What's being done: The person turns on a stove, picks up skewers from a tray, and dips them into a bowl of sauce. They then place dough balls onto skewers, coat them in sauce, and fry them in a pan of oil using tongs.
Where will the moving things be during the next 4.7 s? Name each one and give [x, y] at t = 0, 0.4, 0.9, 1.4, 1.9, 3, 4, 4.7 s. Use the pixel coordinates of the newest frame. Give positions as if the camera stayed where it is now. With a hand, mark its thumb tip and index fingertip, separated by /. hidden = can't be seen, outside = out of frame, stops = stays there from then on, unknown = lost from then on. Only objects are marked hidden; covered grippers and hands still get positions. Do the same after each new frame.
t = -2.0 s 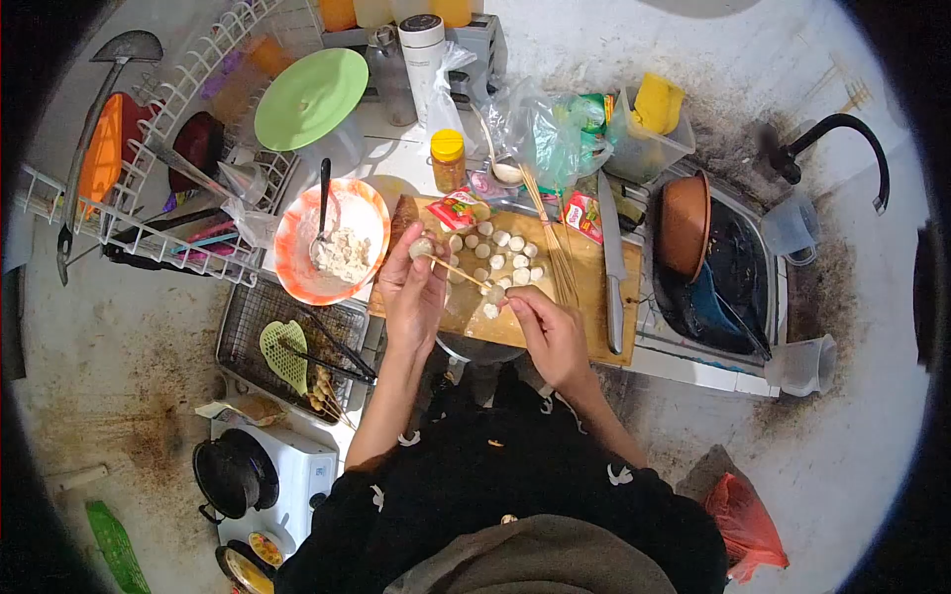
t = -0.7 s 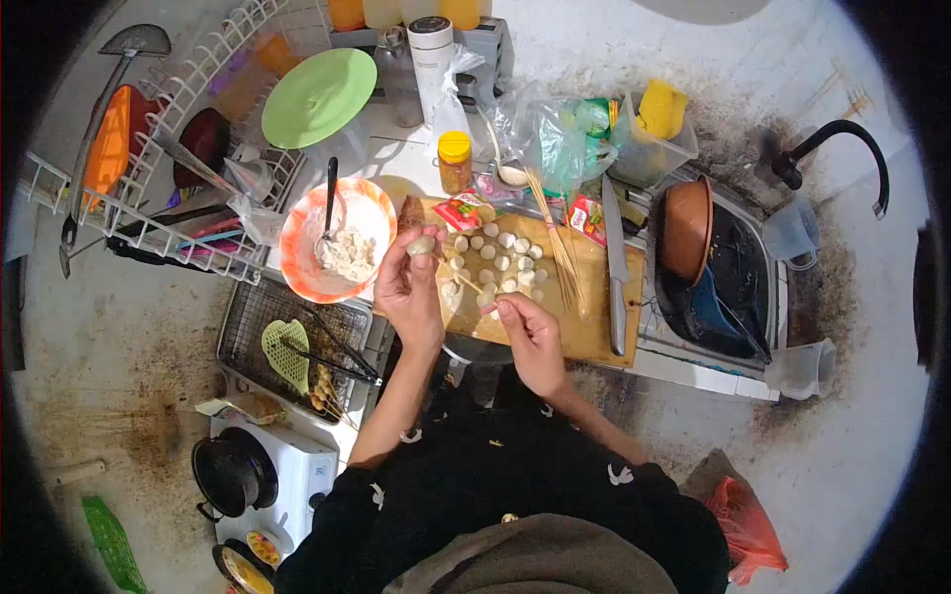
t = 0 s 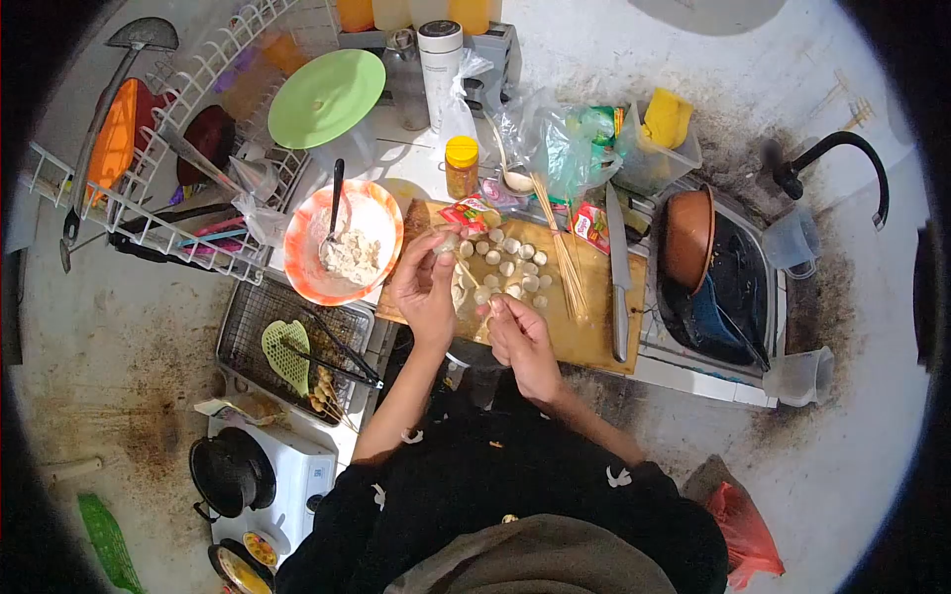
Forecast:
bamboo skewer: [471, 278] [441, 245] [421, 253] [414, 256] [410, 260] [427, 268] [422, 278] [465, 231]
pale dough ball: [447, 244] [440, 247] [420, 254] [409, 254] [401, 258] [415, 262] [406, 270] [448, 216]
left hand: [446, 253]/[440, 234] [454, 270]/[417, 230] [438, 267]/[403, 226] [421, 266]/[403, 235] [414, 268]/[400, 242] [433, 280]/[412, 227] [427, 283]/[392, 228] [314, 109]/[316, 97]
right hand: [497, 304]/[473, 312] [473, 276]/[458, 278] [457, 278]/[452, 271] [451, 281]/[446, 282] [451, 286]/[445, 286] [469, 292]/[462, 292] [468, 301]/[461, 296] [496, 256]/[487, 259]

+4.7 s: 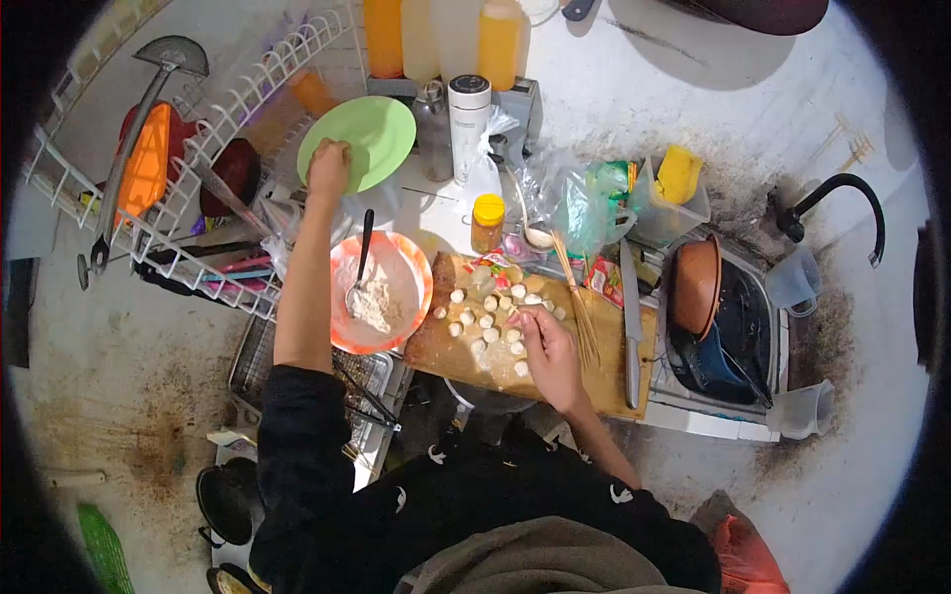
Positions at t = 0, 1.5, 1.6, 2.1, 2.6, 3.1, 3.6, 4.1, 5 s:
bamboo skewer: [498, 293] [490, 315] [491, 314] [480, 318] [479, 322] [476, 316] [468, 318] [465, 318] [478, 318]
pale dough ball: [481, 278] [476, 300] [477, 299] [466, 308] [465, 312] [461, 301] [453, 303] [448, 303] [457, 298]
left hand: [344, 156]/[346, 143] [435, 295]/[444, 275] [437, 296]/[446, 279] [425, 289]/[426, 278] [429, 295]/[438, 288] [452, 298]/[448, 267] [462, 316]/[438, 269] [456, 314]/[424, 269] [471, 321]/[418, 282]
right hand: [526, 318]/[517, 319] [529, 345]/[519, 352] [528, 344]/[519, 351] [524, 347]/[514, 353] [520, 354]/[511, 358] [510, 346]/[500, 349] [504, 350]/[494, 352] [502, 352]/[493, 354] [509, 349]/[500, 350]

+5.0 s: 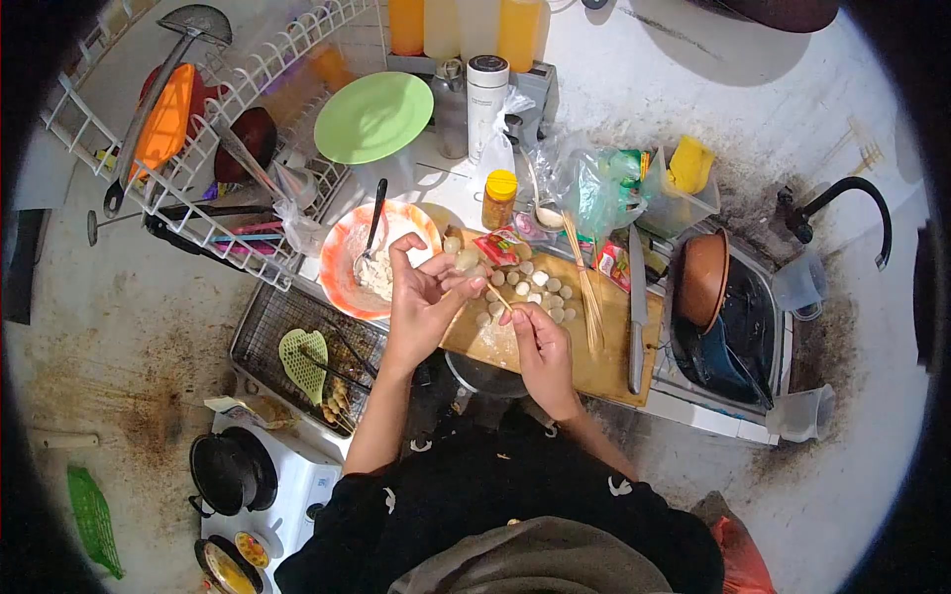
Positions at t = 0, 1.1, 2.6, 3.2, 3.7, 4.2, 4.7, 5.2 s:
bamboo skewer: [486, 282] [440, 326] outside [271, 579] [265, 575] [248, 580] [253, 589] [253, 589]
pale dough ball: [467, 260] [424, 305] [275, 593] [251, 564] [248, 561] [231, 569] [239, 583] [239, 583]
pale dough ball: [453, 245] [408, 297] outside [243, 571] [239, 566] [222, 576] hidden hidden
left hand: [479, 282]/[428, 241] [430, 323]/[398, 282] outside outside/[286, 590] outside/[283, 588] outside/[269, 593] outside/[274, 593] [344, 593]/[347, 584]
right hand: [516, 315]/[506, 317] [468, 357]/[459, 360] [249, 548]/[250, 541] [247, 554]/[247, 551] [243, 561]/[243, 556] [270, 554]/[266, 542] [295, 560]/[290, 551] [338, 559]/[336, 555]

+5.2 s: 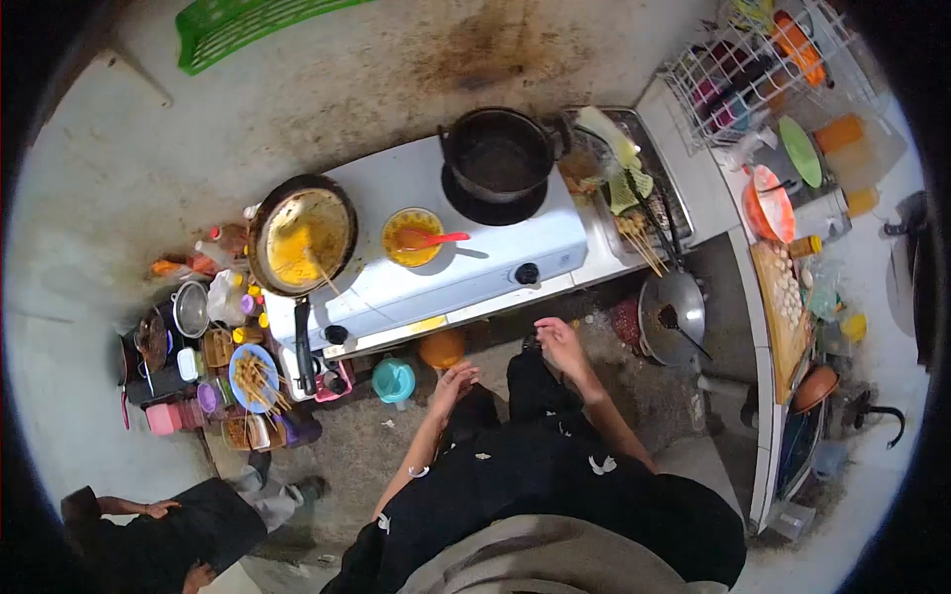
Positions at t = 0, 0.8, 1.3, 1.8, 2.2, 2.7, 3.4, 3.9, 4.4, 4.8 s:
bamboo skewer: [322, 273] [322, 273] [322, 273] [322, 273] [326, 280] [315, 283] [315, 283] [315, 283] [315, 283] [273, 287]
pale dough ball: [309, 255] [309, 255] [309, 255] [309, 255] [306, 259] [297, 259] [297, 259] [297, 259] [297, 259] [256, 264]
black-handled metal tongs: [660, 226] [660, 226] [666, 211] [704, 191] [365, 238] [332, 221] [375, 238] [382, 230] [391, 225] [398, 218]
frying pan with black handle: [303, 236] [303, 236] [303, 236] [303, 236] [303, 236] [303, 236] [303, 236] [303, 236] [298, 240] [255, 244]
left hand: [465, 370]/[470, 363] [649, 316]/[642, 297] [625, 330]/[619, 318] [428, 363]/[430, 359] [341, 312]/[353, 302] [338, 342]/[347, 342] [335, 340]/[336, 347] [293, 356]/[318, 348] [305, 347]/[310, 357] [266, 355]/[272, 364]
right hand: [541, 329]/[537, 323] [681, 274]/[691, 260] [670, 246]/[689, 228] [686, 254]/[692, 243] [417, 273]/[424, 252] [370, 260]/[392, 256] [412, 278]/[425, 296] [421, 272]/[428, 289] [431, 271]/[439, 289] [444, 267]/[451, 287]

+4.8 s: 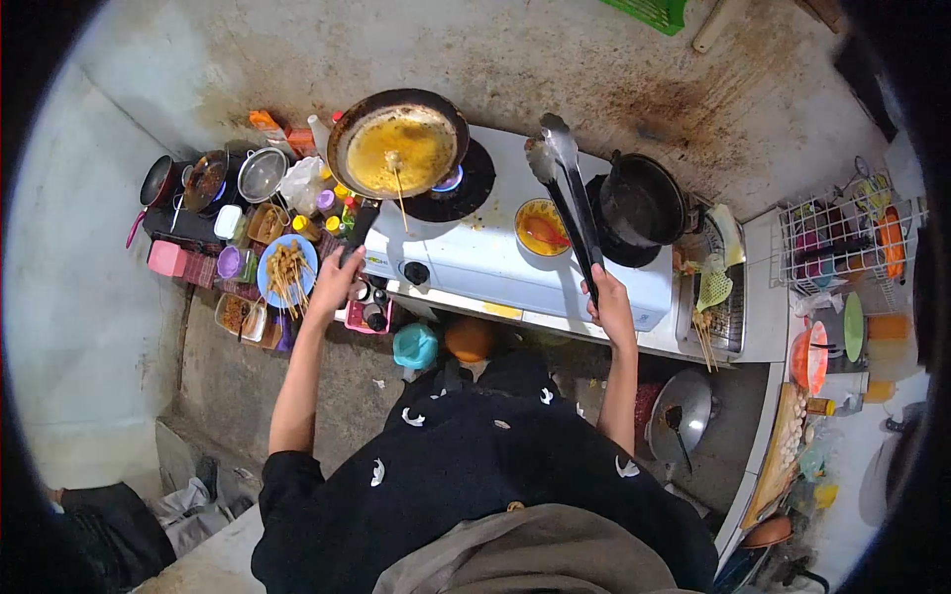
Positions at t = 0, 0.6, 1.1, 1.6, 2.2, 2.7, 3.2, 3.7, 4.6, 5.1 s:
bamboo skewer: [400, 193] [430, 209] [441, 214] [441, 214] [441, 214] [441, 214] [441, 214] [380, 225] [348, 210] [384, 210]
pale dough ball: [394, 162] [424, 179] [433, 186] [433, 186] [433, 186] [433, 186] [433, 186] [369, 186] [335, 176] [373, 179]
black-handled metal tongs: [571, 203] [559, 204] [552, 213] [659, 213] stops
frying pan with black handle: [398, 146] [427, 162] [436, 169] [436, 170] [436, 170] [436, 169] [437, 167] [372, 163] [344, 154] [382, 155]
left hand: [364, 250]/[360, 263] [394, 264]/[390, 275] [411, 271]/[406, 283] [413, 276]/[409, 280] [419, 282]/[408, 280] [413, 278]/[409, 280] [420, 283]/[411, 280] [356, 299]/[349, 291] [324, 293]/[319, 287] [354, 285]/[348, 278]
right hand: [595, 267]/[586, 287] [585, 267]/[575, 284] [565, 276]/[577, 264] [643, 257]/[677, 256] [641, 243]/[677, 243] [463, 331]/[463, 318] [432, 299]/[429, 304] [418, 276]/[407, 280] [419, 277]/[407, 273] [428, 284]/[414, 292]

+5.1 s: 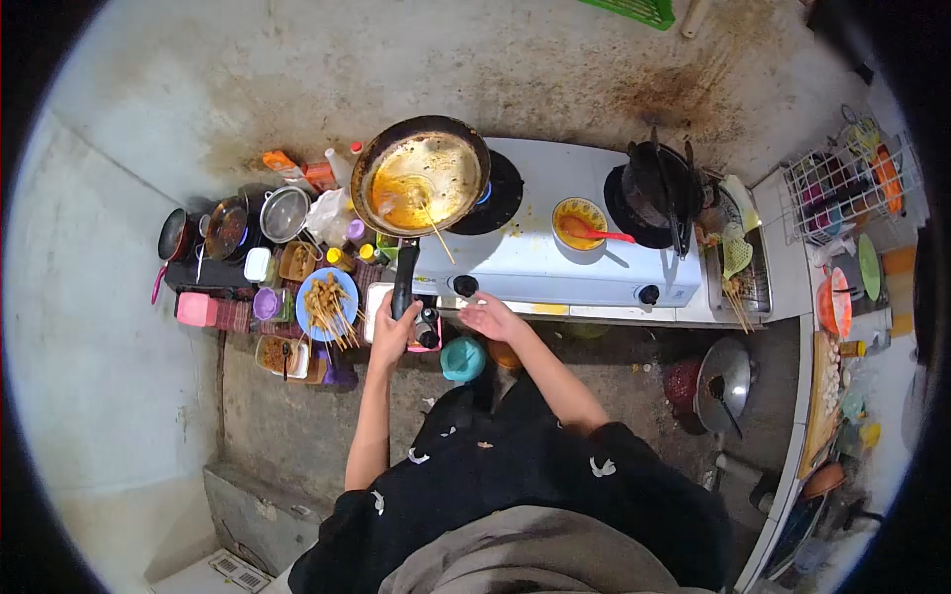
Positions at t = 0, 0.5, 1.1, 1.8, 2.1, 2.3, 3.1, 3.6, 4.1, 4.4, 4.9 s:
bamboo skewer: [435, 229] [482, 218] [482, 218] [489, 219] [488, 217] [489, 216] [491, 225] [492, 226] [489, 227] [482, 224] [478, 224]
pale dough ball: [419, 200] [468, 194] [468, 194] [468, 194] [469, 193] [470, 193] [474, 202] [475, 200] [472, 203] [470, 202] [466, 198]
black-handled metal tongs: [676, 195] [676, 195] [676, 195] [676, 195] [676, 195] [676, 195] [676, 195] [674, 191] [615, 171] [528, 187] [518, 188]
frying pan with black handle: [421, 177] [469, 178] stops
left hand: [420, 304]/[412, 298] [466, 286]/[456, 282] [472, 284]/[461, 280] [498, 246]/[506, 249] [503, 264]/[511, 265] [494, 297]/[495, 288] [510, 254]/[514, 255] [518, 249]/[515, 253] [508, 254]/[511, 251] [498, 254]/[500, 247] [493, 254]/[496, 247]
right hand: [480, 294]/[467, 303] [605, 285]/[601, 282] [609, 231]/[604, 229] [614, 285]/[614, 279] [545, 265]/[549, 255] [511, 247]/[514, 235] [560, 261]/[557, 252] [669, 238]/[701, 221] [642, 235]/[646, 228] [573, 213]/[582, 226] [557, 208]/[574, 226]

